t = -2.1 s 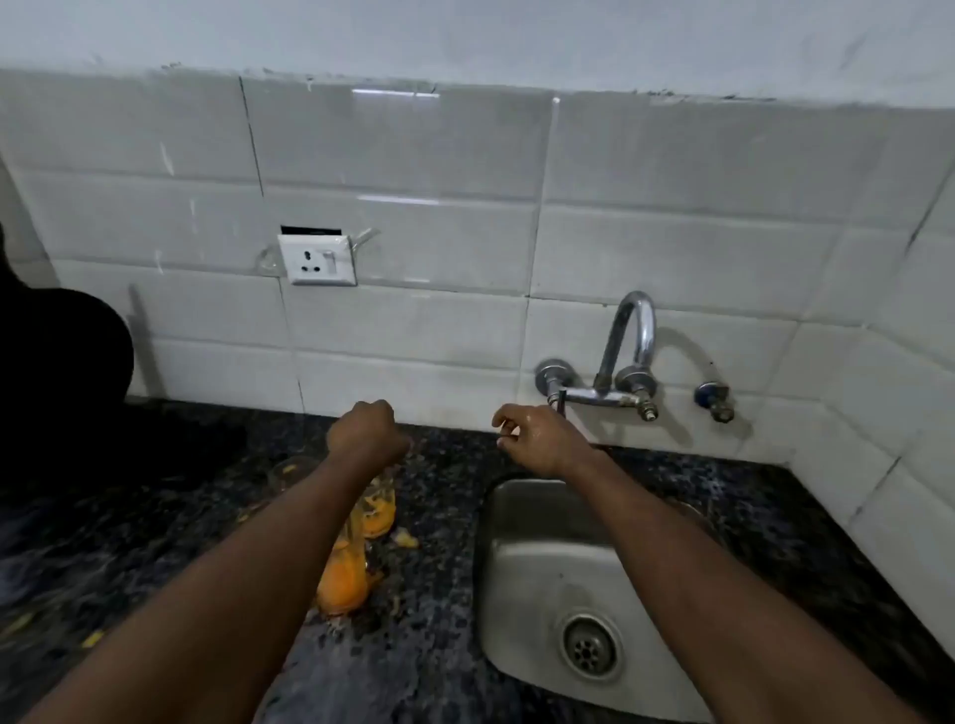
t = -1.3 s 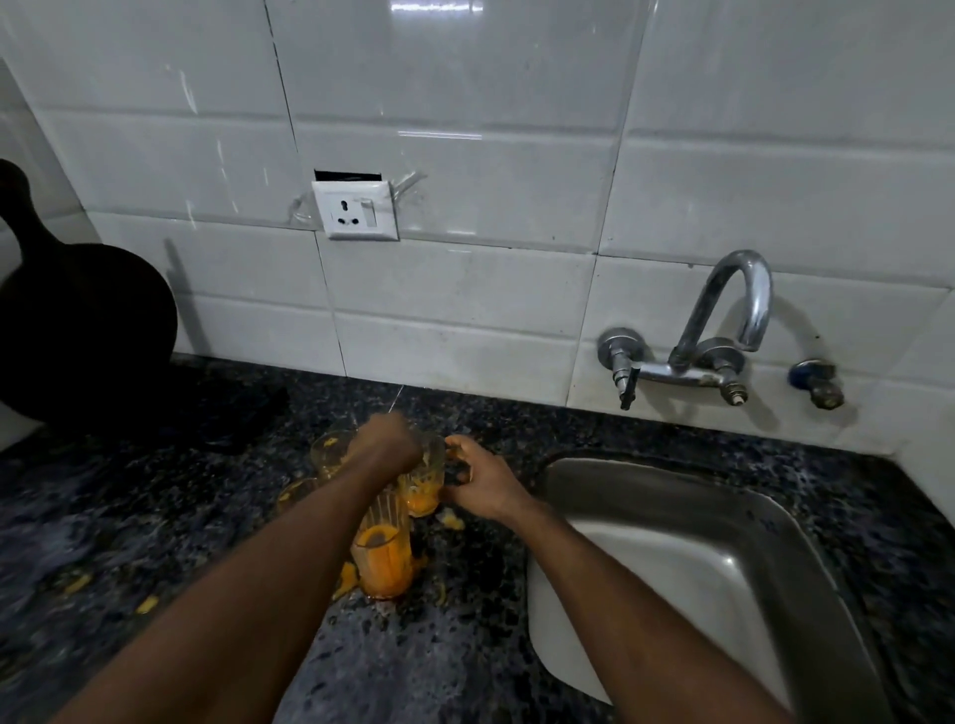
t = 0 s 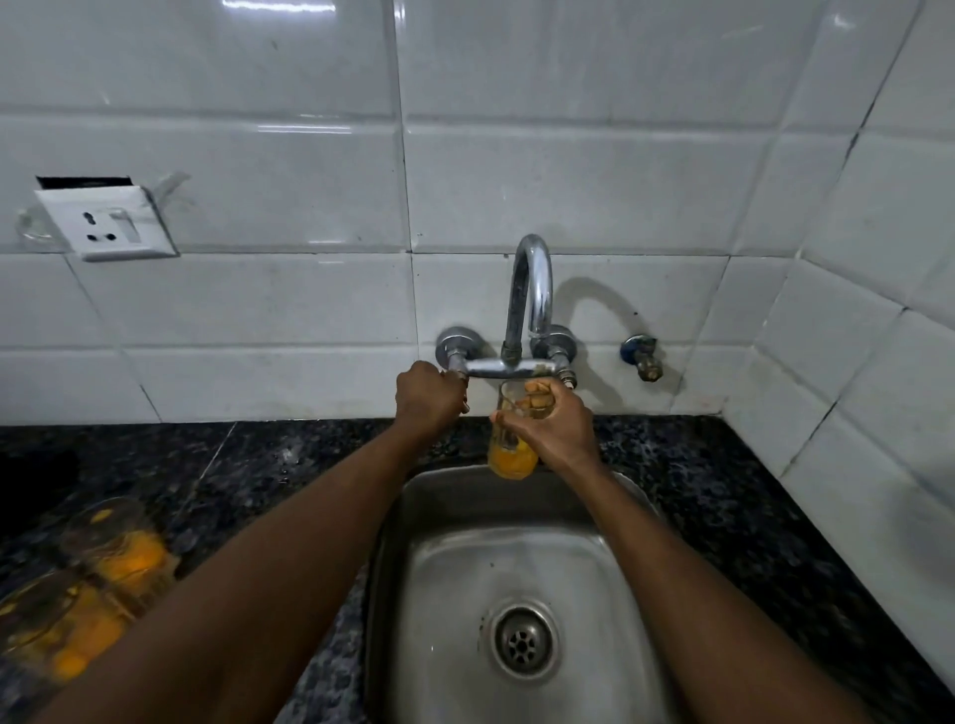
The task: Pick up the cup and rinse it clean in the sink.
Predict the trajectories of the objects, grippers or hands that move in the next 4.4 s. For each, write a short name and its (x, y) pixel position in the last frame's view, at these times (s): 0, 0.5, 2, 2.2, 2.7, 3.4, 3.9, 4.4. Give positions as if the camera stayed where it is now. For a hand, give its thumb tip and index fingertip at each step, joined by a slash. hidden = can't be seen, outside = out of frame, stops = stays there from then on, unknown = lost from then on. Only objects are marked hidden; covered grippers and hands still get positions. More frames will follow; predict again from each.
small clear drinking glass: (515, 433) (498, 460) (503, 448) (492, 463) (499, 439) (505, 446) (494, 461) (508, 452)
left hand: (454, 367)/(457, 397) (481, 438)/(523, 470) (474, 407)/(477, 427) (476, 427)/(497, 459) (486, 405)/(478, 418) (487, 404)/(481, 417) (474, 422)/(486, 451) (488, 409)/(483, 424)
right hand: (493, 417)/(522, 389) (482, 433)/(516, 414) (508, 401)/(497, 430) (499, 416)/(503, 447) (520, 389)/(511, 419) (516, 398)/(503, 428) (498, 416)/(503, 443) (515, 403)/(504, 430)

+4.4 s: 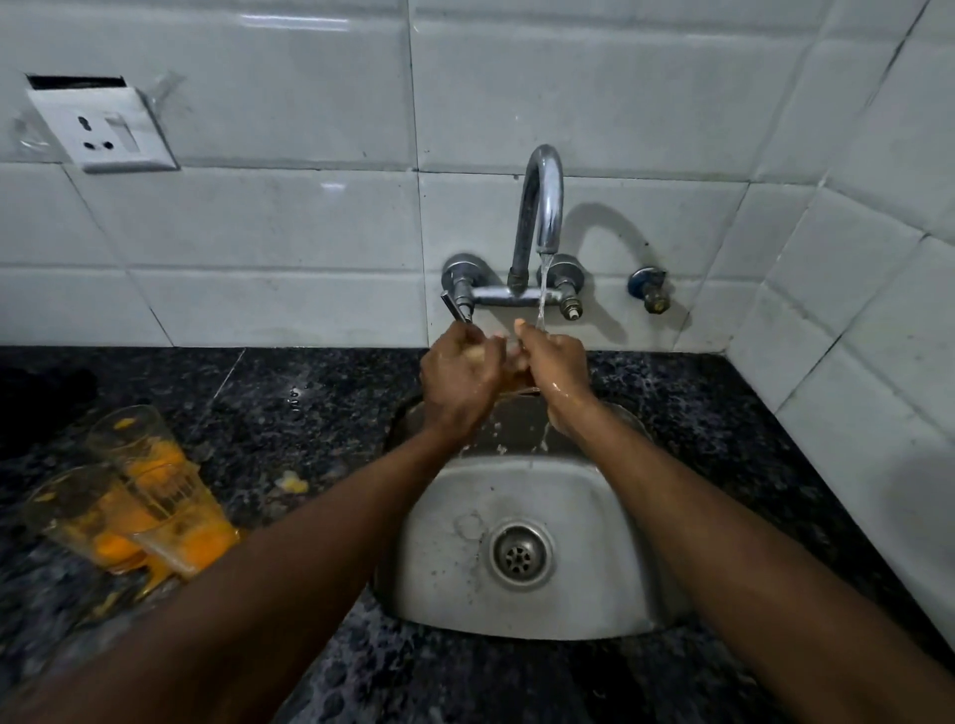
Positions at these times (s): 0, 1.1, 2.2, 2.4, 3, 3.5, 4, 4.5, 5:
left hand: (493, 328)/(488, 343) (489, 333)/(489, 348) (473, 338)/(483, 353) (485, 333)/(488, 355) (477, 343)/(477, 369) (487, 319)/(488, 334) (476, 346)/(487, 366) (477, 323)/(521, 369) (500, 324)/(498, 342)
right hand: (520, 323)/(509, 350) (521, 425)/(477, 384) (527, 421)/(483, 384) (530, 432)/(483, 395) (514, 422)/(475, 389) (525, 405)/(486, 363) (539, 408)/(484, 380) (488, 354)/(492, 369) (518, 336)/(509, 353)

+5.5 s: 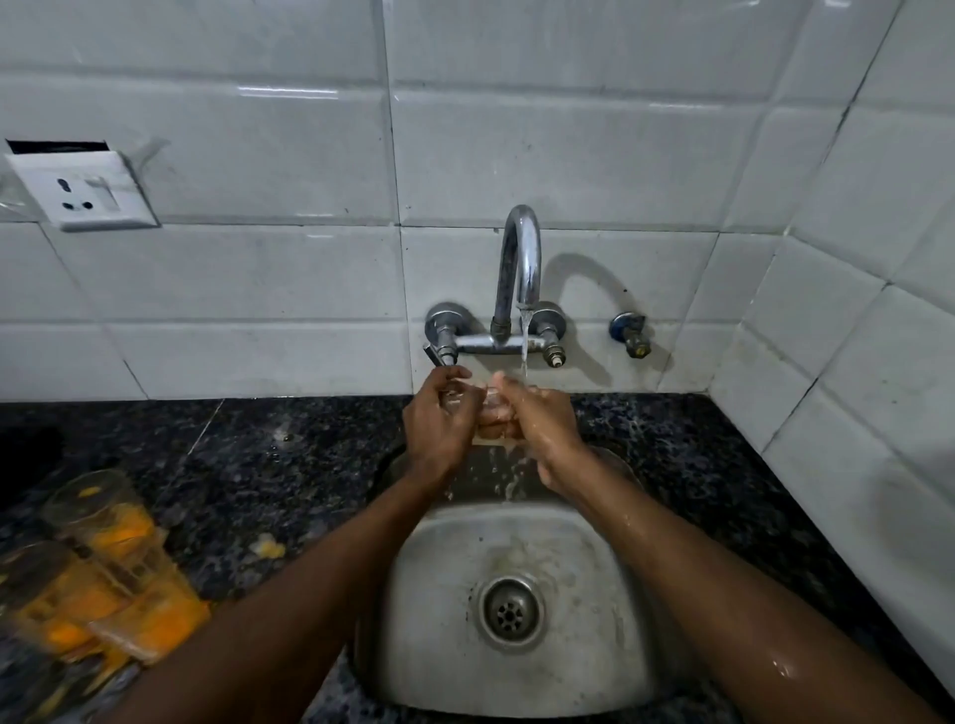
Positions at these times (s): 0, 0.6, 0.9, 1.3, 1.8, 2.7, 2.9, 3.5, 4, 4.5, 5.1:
small clear drinking glass: (491, 413) (489, 413) (495, 418) (488, 421) (487, 417) (481, 410) (495, 403) (489, 403) (483, 405) (484, 391) (497, 405)
left hand: (470, 379)/(473, 382) (467, 377)/(475, 403) (478, 386)/(474, 398) (465, 385)/(471, 406) (469, 378)/(480, 409) (458, 377)/(470, 399) (469, 366)/(468, 386) (472, 367)/(476, 378) (481, 368)/(478, 376) (481, 356)/(474, 377) (500, 371)/(497, 385)
right hand: (499, 374)/(487, 401) (505, 363)/(497, 394) (504, 378)/(493, 404) (495, 370)/(491, 406) (505, 367)/(499, 400) (490, 357)/(490, 395) (509, 360)/(499, 391) (491, 441)/(489, 388) (490, 451)/(483, 399) (479, 439)/(482, 386) (497, 461)/(485, 420)

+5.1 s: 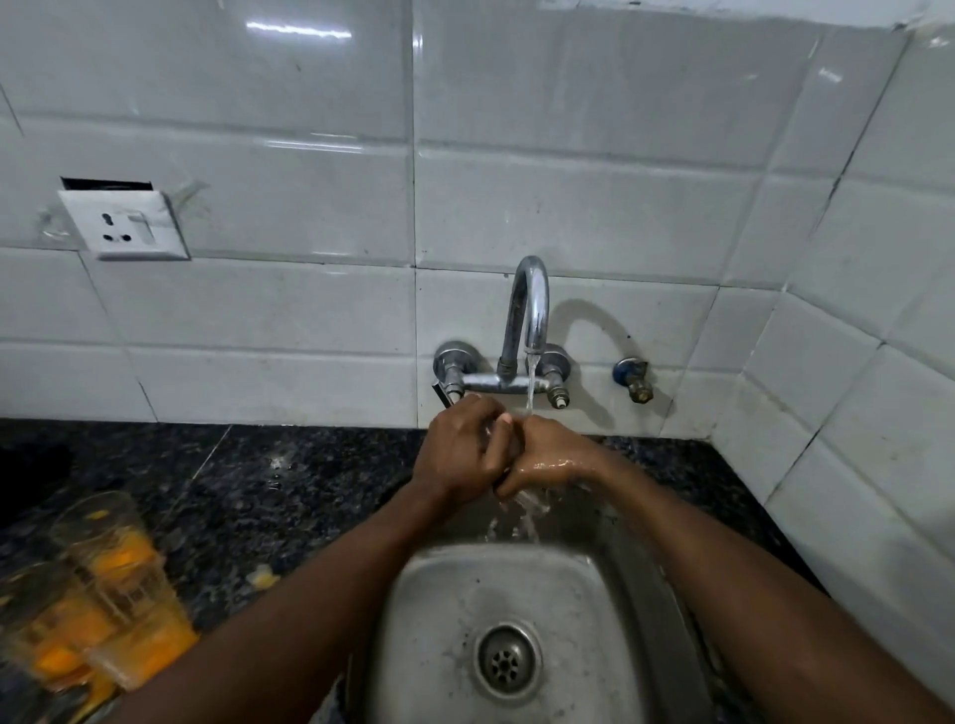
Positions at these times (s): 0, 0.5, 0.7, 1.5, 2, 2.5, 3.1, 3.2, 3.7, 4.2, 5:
small clear drinking glass: (501, 445) (502, 437) (512, 421) (504, 444) (512, 443) (511, 443) (511, 445) (510, 451) (522, 456) (495, 461) (507, 482)
left hand: (506, 412)/(503, 424) (500, 394)/(496, 420) (459, 386)/(497, 419) (473, 410)/(488, 429) (508, 402)/(507, 415) (512, 405)/(510, 406) (497, 395)/(497, 420) (493, 391)/(490, 422) (498, 440)/(543, 469) (466, 442)/(498, 461) (534, 400)/(520, 389)
right hand: (500, 501)/(489, 459) (484, 472)/(498, 420) (484, 455)/(519, 370) (504, 395)/(514, 409) (514, 492)/(506, 441) (515, 490)/(492, 439) (497, 487)/(499, 436) (482, 480)/(490, 410) (489, 430)/(538, 419) (469, 413)/(485, 430) (519, 438)/(508, 447)

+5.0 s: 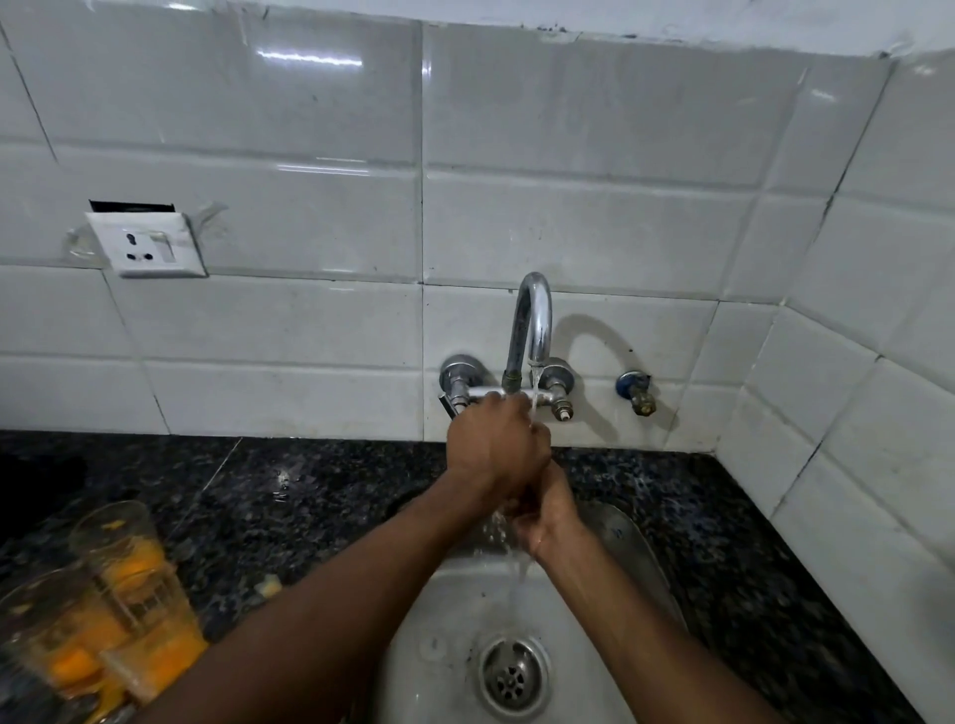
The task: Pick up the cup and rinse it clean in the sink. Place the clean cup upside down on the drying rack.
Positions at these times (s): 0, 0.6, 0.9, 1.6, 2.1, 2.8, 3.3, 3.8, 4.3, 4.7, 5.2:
small clear drinking glass: (512, 493) (494, 447) (491, 473) (494, 457) (521, 456) (519, 465) (490, 467) (480, 496) (368, 442) (189, 399) outside
left hand: (538, 412)/(524, 401) (478, 414)/(480, 417) (466, 440)/(478, 460) (458, 435)/(473, 454) (475, 459)/(498, 492) (462, 412)/(466, 412) (473, 438)/(515, 461) (481, 427)/(454, 458) (322, 355)/(326, 402) (5, 471)/outside outside
right hand: (524, 449)/(513, 458) (514, 483)/(472, 434) (520, 508)/(451, 465) (524, 475)/(466, 452) (494, 424)/(519, 445) (493, 425)/(519, 446) (498, 417)/(505, 453) (465, 522)/(469, 462) (338, 468)/(362, 415) (149, 423)/(199, 381) outside

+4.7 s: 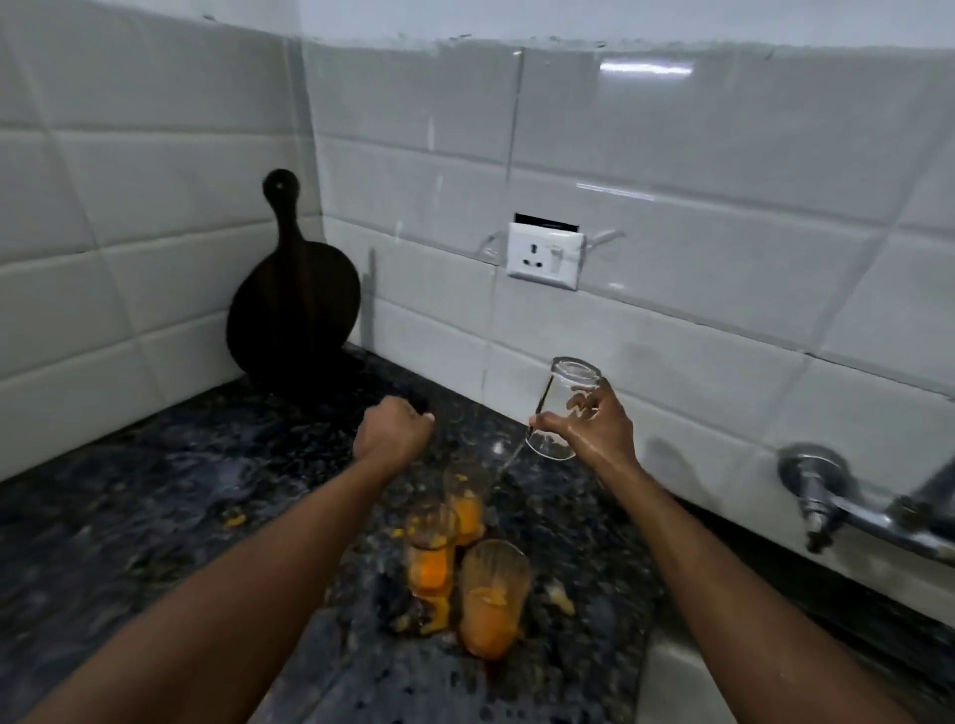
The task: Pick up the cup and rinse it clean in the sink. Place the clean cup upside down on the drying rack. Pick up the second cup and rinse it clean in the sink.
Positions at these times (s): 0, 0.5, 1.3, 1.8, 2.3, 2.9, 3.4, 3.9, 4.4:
small clear drinking glass: (563, 408) (384, 369) (333, 372) (331, 375) (332, 379) (332, 379) (332, 379) hidden hidden
small clear drinking glass: (467, 505) (467, 505) (467, 505) (467, 505) (467, 505) (467, 499) (614, 500) (886, 620) (908, 617)
metal tap lever handle: (824, 533) (824, 533) (824, 533) (824, 533) (824, 533) (824, 533) (824, 533) (832, 521) (817, 512)
left hand: (431, 414)/(417, 439) (321, 442)/(266, 416) (325, 452)/(298, 434) (324, 452)/(300, 429) (389, 412)/(375, 415) (452, 464)/(434, 485) (610, 459)/(594, 470) (856, 515)/(802, 537) (837, 506)/(806, 510)
right hand: (532, 418)/(568, 392) (361, 383)/(395, 351) (310, 389)/(342, 359) (310, 394)/(343, 360) (389, 384)/(406, 398) (484, 468)/(477, 463) (583, 501)/(619, 451) (857, 605)/(918, 572) (886, 597)/(951, 569)

